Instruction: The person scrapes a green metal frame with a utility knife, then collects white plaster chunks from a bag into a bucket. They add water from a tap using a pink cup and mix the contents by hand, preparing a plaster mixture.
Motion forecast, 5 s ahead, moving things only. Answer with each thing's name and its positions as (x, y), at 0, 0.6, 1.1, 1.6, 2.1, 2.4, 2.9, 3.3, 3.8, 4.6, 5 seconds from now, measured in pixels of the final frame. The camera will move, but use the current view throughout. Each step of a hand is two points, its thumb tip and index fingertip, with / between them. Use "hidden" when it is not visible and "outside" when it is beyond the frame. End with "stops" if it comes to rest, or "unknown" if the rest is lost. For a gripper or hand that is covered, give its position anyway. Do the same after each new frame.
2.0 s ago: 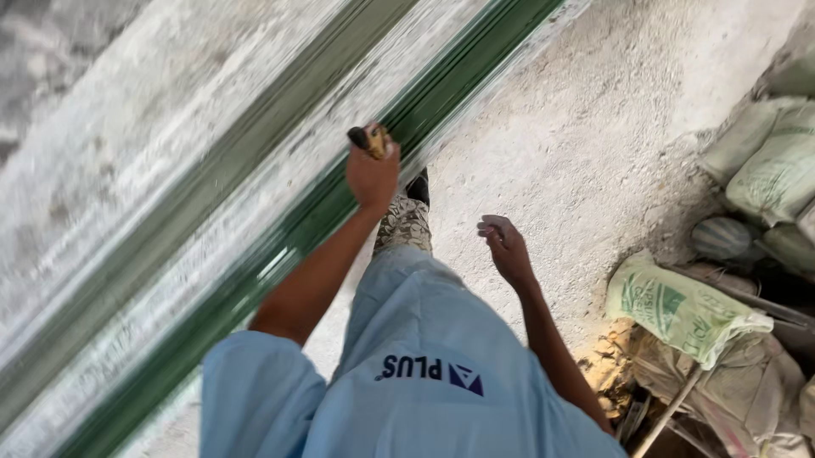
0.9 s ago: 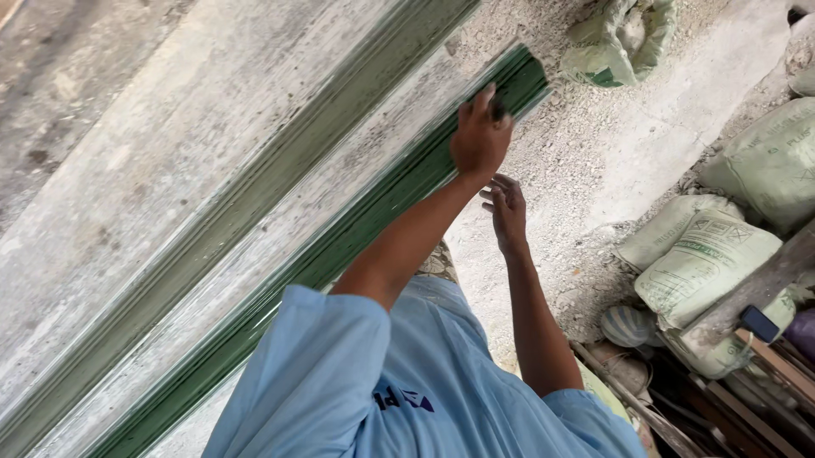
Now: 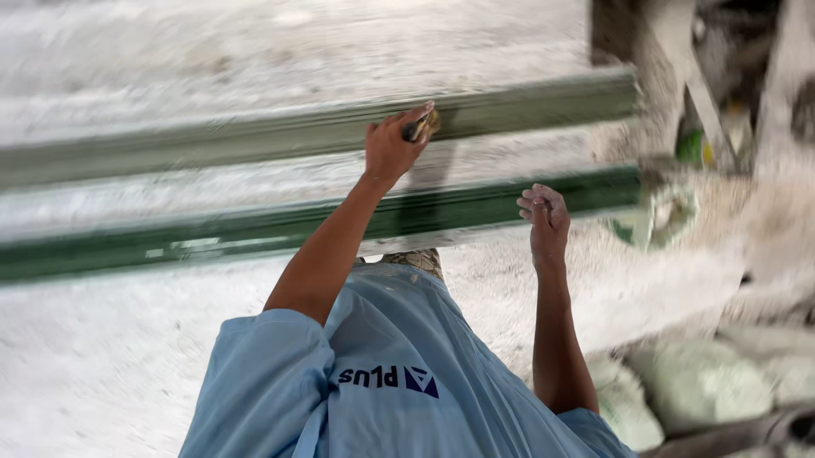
black-tipped paintbrush: (424, 126) (125, 134) outside outside outside outside outside outside (154, 118) (436, 103) (560, 89)
left hand: (427, 129)/(432, 99) (116, 128)/(95, 107) outside outside outside outside outside outside (169, 128)/(164, 114) (446, 106)/(444, 91) (573, 94)/(568, 74)
right hand: (537, 197)/(535, 186) (202, 202)/(208, 191) outside outside outside outside outside (17, 277)/(20, 264) (224, 283)/(231, 272) (531, 204)/(543, 192) (517, 162)/(544, 156)

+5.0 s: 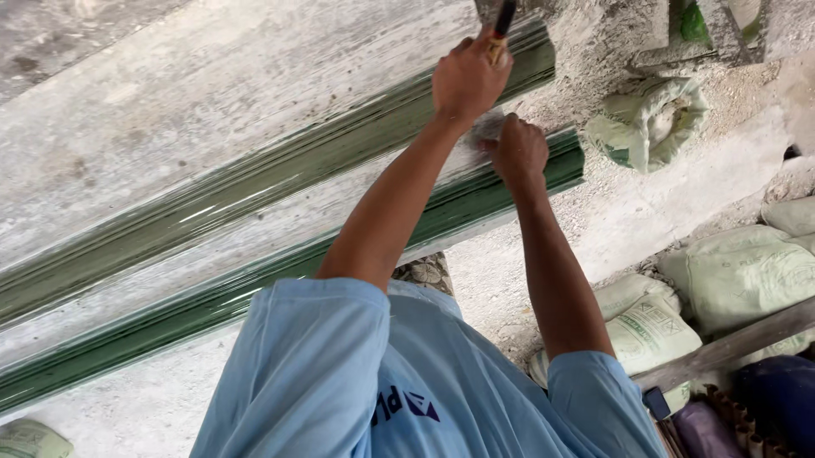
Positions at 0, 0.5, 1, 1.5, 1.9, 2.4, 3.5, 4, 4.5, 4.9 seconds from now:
black-tipped paintbrush: (498, 41) (600, 24) (285, 146) outside outside outside hidden outside stops
left hand: (515, 44)/(504, 17) (621, 16)/outside (301, 142)/(274, 128) (20, 243)/outside outside outside unknown
right hand: (474, 137)/(506, 119) (485, 129)/(504, 82) (481, 123)/(525, 93) (151, 265)/(152, 246) outside outside outside outside outside outside

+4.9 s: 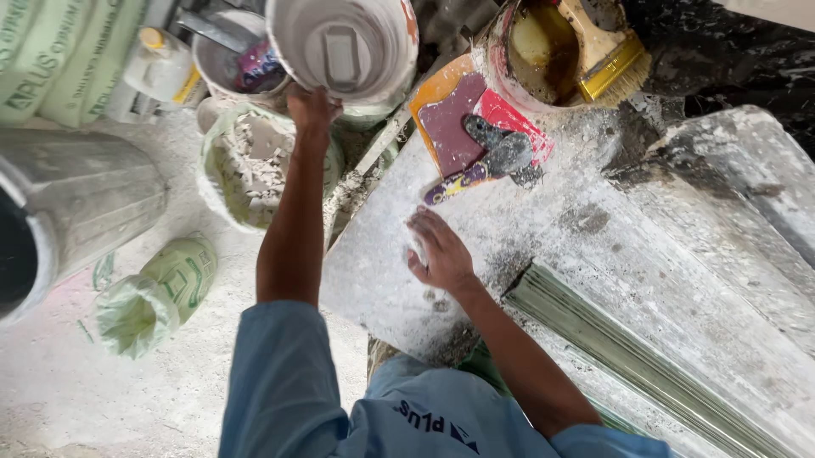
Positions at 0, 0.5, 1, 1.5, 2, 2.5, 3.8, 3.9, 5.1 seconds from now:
plaster-coated orange bucket: (341, 45) (304, 180) (417, 242) (433, 273) (415, 314) stops
small black rectangular container: (340, 56) (340, 56) (414, 205) (431, 219) (436, 262) (435, 238) (441, 239) (440, 236) (435, 265)
left hand: (324, 81)/(316, 74) (292, 291)/(275, 254) (372, 330)/(376, 313) (344, 262)/(327, 213) (380, 327)/(381, 260) (430, 274)/(416, 228) (435, 325)/(423, 259) (438, 315)/(427, 252) (407, 260)/(438, 235)
right hand: (412, 249)/(411, 222) (469, 230)/(457, 205) (403, 285)/(417, 248) (394, 283)/(431, 248) (413, 356)/(458, 297) (462, 282)/(470, 270) (451, 272)/(419, 250) (452, 278)/(424, 261) (413, 326)/(467, 302)

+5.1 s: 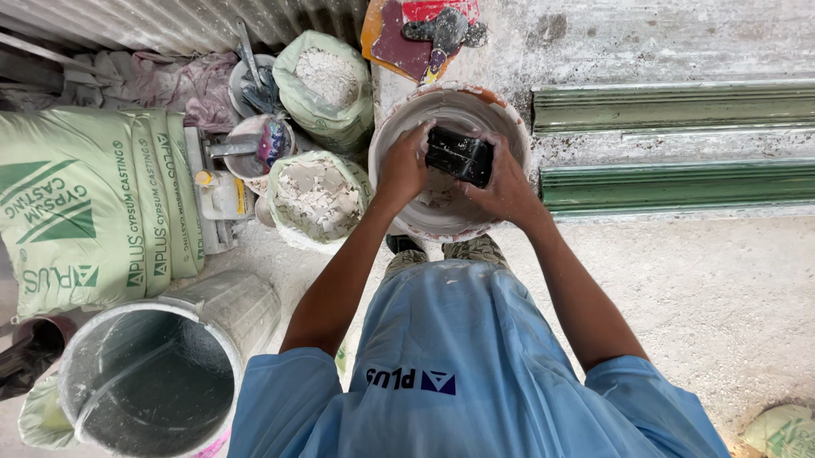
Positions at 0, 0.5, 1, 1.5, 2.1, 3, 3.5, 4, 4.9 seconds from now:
plaster-coated orange bucket: (448, 165) (448, 168) (448, 173) (456, 164) (454, 163) (466, 157) (464, 165) (444, 162) (457, 182)
small black rectangular container: (458, 154) (472, 138) (461, 127) (464, 123) (522, 51) (470, 36) stops
purple-handled putty knife: (441, 51) (443, 52) (360, 54) (413, 133) (424, 82) (414, 94) stops
left hand: (427, 149)/(434, 114) (428, 73)/(437, 59) (373, 100)/(355, 66) (402, 178)/(388, 149) (403, 120)/(405, 87) (405, 148)/(396, 130) (415, 155)/(389, 139) (402, 195)/(379, 170) (267, 178)/(277, 179)
right hand: (464, 185)/(483, 133) (474, 181)/(506, 135) (462, 170)/(494, 122) (465, 150)/(492, 105) (564, 32)/(518, 48) (531, 138)/(531, 123) (532, 142)/(534, 133) (488, 114)/(495, 97) (362, 242)/(354, 241)

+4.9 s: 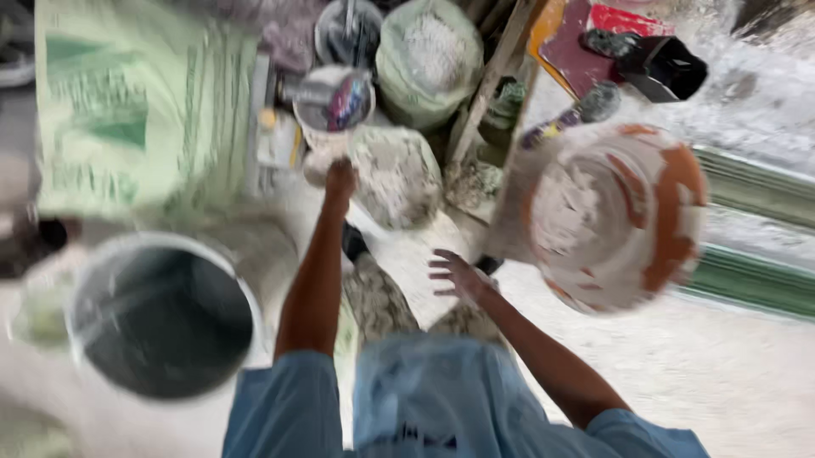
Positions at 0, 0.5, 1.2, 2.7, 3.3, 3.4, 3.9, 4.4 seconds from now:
green sack of plaster chunks: (393, 177) (399, 188) (401, 192) (406, 383) outside outside outside outside
left hand: (351, 146)/(356, 148) (374, 133)/(373, 144) (394, 145)/(390, 128) (405, 328)/(396, 330) outside outside outside outside
right hand: (440, 248)/(424, 242) (426, 212)/(429, 215) (426, 225)/(422, 235) (425, 449)/(435, 435) outside outside outside outside

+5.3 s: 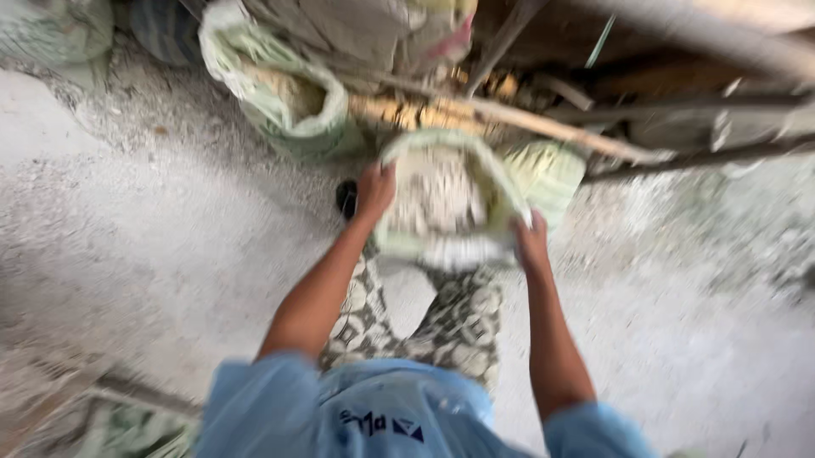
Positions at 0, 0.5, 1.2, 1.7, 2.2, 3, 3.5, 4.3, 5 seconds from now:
green sack of plaster chunks: (443, 197) (442, 185) (429, 174) (429, 174) hidden hidden hidden hidden hidden
left hand: (401, 146)/(393, 165) (409, 130)/(384, 112) (459, 218)/(466, 183) outside outside outside outside outside outside
right hand: (516, 211)/(524, 200) (501, 192)/(527, 209) (486, 319)/(492, 310) outside outside outside outside outside outside

